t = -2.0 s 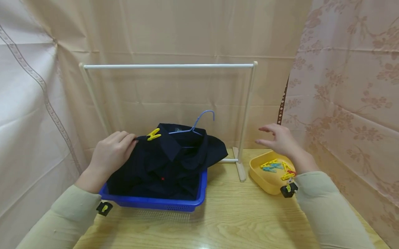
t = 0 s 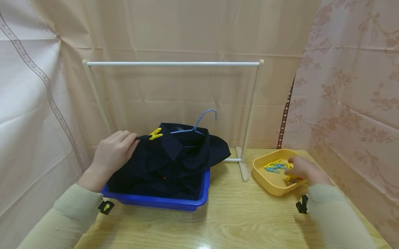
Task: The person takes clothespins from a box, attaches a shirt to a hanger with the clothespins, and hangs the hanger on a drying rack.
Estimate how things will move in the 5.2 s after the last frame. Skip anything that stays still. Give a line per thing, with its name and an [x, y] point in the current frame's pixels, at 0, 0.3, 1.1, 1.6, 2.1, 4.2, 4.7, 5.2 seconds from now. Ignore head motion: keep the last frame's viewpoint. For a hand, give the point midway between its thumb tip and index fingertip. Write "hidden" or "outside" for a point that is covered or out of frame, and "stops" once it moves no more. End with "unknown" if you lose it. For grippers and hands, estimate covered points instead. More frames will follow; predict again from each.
blue wire hanger: [195, 127] [195, 127] [195, 128] [195, 128] [195, 128] [192, 126] [191, 123] [188, 120]
yellow clothespin: [156, 134] [156, 134] [156, 134] [156, 134] [156, 134] [152, 132] [151, 131] [148, 129]
yellow clothespin: [291, 178] [291, 178] [287, 179] [282, 177] [281, 176] [284, 169] [282, 159] [280, 151]
right hand: [288, 167] [293, 173] [291, 178] [283, 177] [283, 174] [290, 170] [286, 160] [283, 152]

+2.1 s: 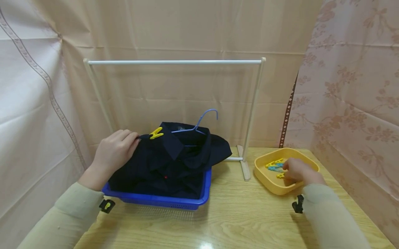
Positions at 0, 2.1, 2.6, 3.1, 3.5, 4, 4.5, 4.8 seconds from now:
blue wire hanger: [196, 127] [193, 125] [192, 122] [189, 119] [187, 115] stops
yellow clothespin: [156, 133] [153, 131] [152, 130] [149, 128] [146, 126] stops
yellow clothespin: [282, 176] [286, 168] [284, 158] [282, 150] [280, 144] [277, 140] [272, 137] [269, 135]
left hand: [139, 138] [136, 136] [134, 136] [132, 134] stops
right hand: [285, 174] [292, 170] [288, 160] [285, 151] [284, 144] [282, 140] [278, 137] [274, 136]

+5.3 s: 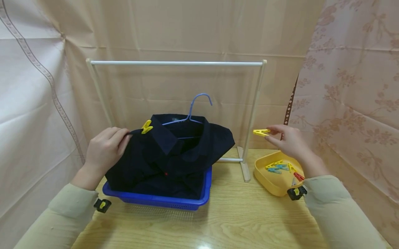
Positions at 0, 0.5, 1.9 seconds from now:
yellow clothespin: [261, 132] [253, 130] [235, 126]
right hand: [266, 133] [258, 131] [240, 127]

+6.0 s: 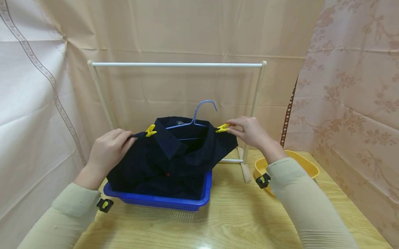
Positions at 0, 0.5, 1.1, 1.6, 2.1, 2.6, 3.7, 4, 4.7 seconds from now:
dark navy shirt: [168, 158] [168, 156] [166, 154] [164, 154] [161, 154] [158, 154] [154, 154] stops
blue wire hanger: [193, 121] [193, 117] [185, 111] [180, 110] [174, 108] [167, 107] [159, 108] stops
yellow clothespin: [151, 131] [150, 128] [143, 124] [139, 125] [135, 123] [129, 124] [123, 126] stops
yellow clothespin: [223, 129] [223, 126] [216, 118] [212, 117] [204, 114] [197, 113] [189, 112] stops
left hand: [135, 136] [134, 135] [127, 133] [124, 133] [120, 133] [114, 134] [109, 137] stops
right hand: [227, 127] [228, 125] [233, 124] [238, 124] [235, 126] [223, 128] [206, 150] [209, 156] [205, 160]

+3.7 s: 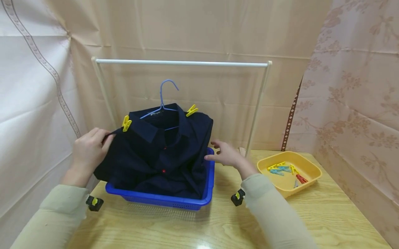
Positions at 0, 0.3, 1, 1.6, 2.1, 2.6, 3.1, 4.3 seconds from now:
dark navy shirt: [157, 153] [157, 153] [156, 154] [151, 156] [151, 156] [150, 155] [148, 152] [139, 146]
blue wire hanger: [162, 106] [162, 106] [162, 108] [159, 108] [158, 108] [158, 106] [155, 101] [135, 87]
yellow clothespin: [127, 124] [126, 125] [126, 126] [123, 126] [122, 126] [121, 124] [118, 119] [101, 110]
yellow clothespin: [192, 111] [191, 111] [191, 112] [188, 113] [187, 113] [188, 112] [184, 107] [168, 91]
blue plastic basket: [162, 186] [162, 186] [160, 186] [152, 189] stops
left hand: [112, 134] [112, 136] [112, 137] [108, 136] [107, 137] [105, 135] [103, 131] [86, 124]
right hand: [209, 149] [211, 155] [207, 160] [199, 159] [198, 159] [200, 157] [203, 146] [172, 154]

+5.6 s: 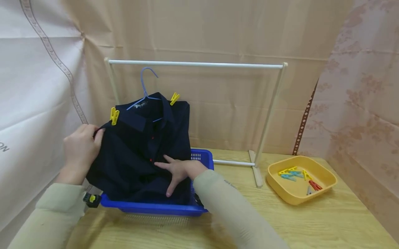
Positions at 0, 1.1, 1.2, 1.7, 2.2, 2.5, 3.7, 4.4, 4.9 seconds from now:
dark navy shirt: [143, 151] [147, 154] [147, 154] [148, 154] [147, 151] [148, 150] [148, 145] [151, 144] [158, 143]
blue wire hanger: [146, 95] [152, 103] [152, 103] [152, 103] [150, 101] [150, 99] [150, 91] [150, 93] [154, 96]
yellow clothespin: [114, 116] [121, 120] [121, 120] [121, 121] [119, 121] [119, 119] [117, 113] [118, 114] [123, 116]
yellow clothespin: [175, 99] [178, 108] [178, 108] [178, 109] [176, 106] [177, 104] [177, 95] [177, 96] [180, 100]
right hand: [160, 178] [167, 192] [168, 190] [171, 182] [172, 179] [172, 177] [175, 163] [182, 156] [189, 150]

